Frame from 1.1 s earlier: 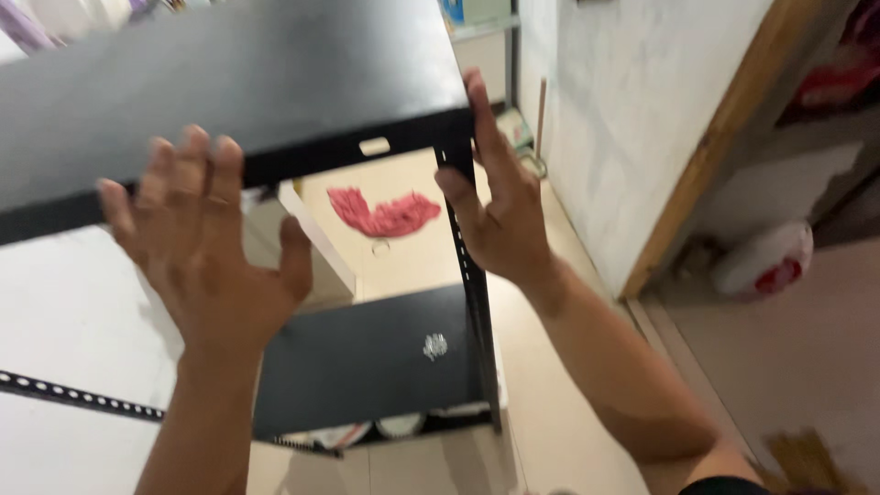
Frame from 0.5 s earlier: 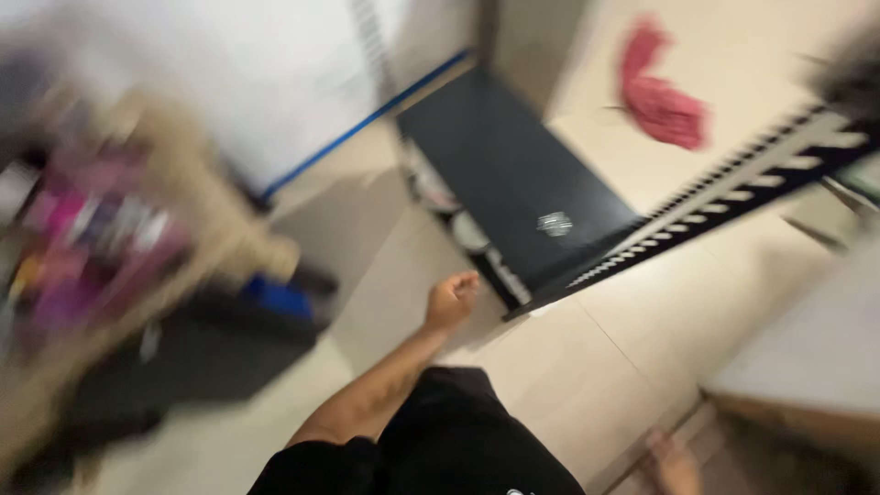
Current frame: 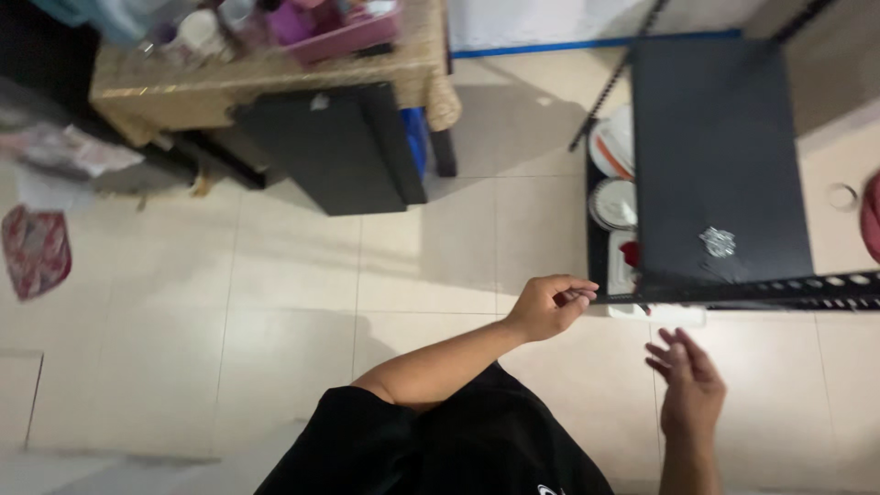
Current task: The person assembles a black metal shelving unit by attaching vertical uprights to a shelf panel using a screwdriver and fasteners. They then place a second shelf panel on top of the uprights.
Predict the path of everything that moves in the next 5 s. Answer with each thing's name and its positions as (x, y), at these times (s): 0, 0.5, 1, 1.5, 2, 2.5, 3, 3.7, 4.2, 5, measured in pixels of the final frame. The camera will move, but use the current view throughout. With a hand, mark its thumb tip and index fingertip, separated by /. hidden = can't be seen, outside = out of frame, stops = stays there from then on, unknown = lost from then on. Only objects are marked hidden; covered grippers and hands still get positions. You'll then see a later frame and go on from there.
left hand: (583, 299)/(593, 289) (592, 311)/(602, 302) (812, 362)/(827, 355) outside unknown
right hand: (675, 350)/(673, 334) (709, 366)/(706, 344) outside outside unknown

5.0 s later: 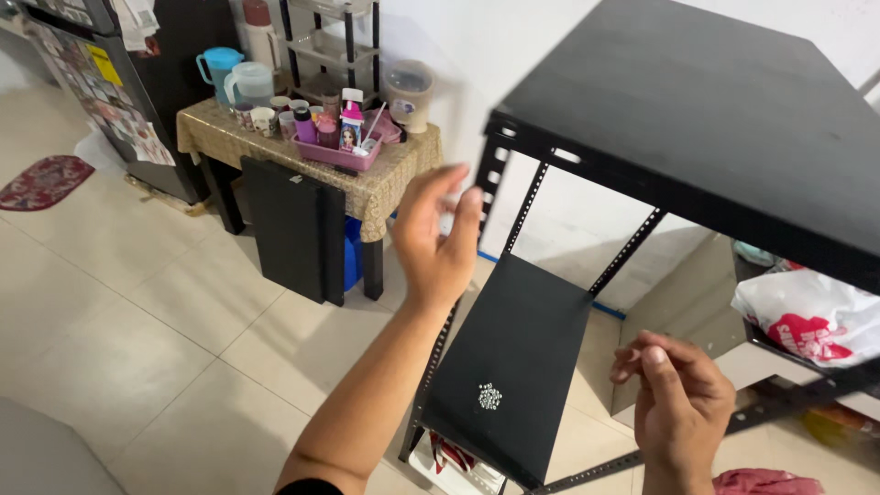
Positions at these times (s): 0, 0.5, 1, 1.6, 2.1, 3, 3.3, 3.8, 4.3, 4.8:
black metal shelf panel: (715, 124) (688, 140) (717, 139) (726, 151) stops
left hand: (477, 197)/(471, 172) (497, 166)/(517, 165) (510, 157)/(528, 170) (485, 205)/(495, 196) outside/(390, 488) (262, 414)/(276, 411) (256, 417)/(267, 415) (298, 342)/(303, 343) (412, 223)/(418, 226) (532, 178)/(539, 181)
right hand: (656, 354)/(646, 340) (575, 325)/(565, 314) (609, 363)/(599, 353) (610, 469)/(599, 463) outside (362, 425)/(355, 429) (383, 398)/(378, 400) (408, 311)/(403, 313) (485, 269)/(483, 272) (588, 238)/(585, 240)

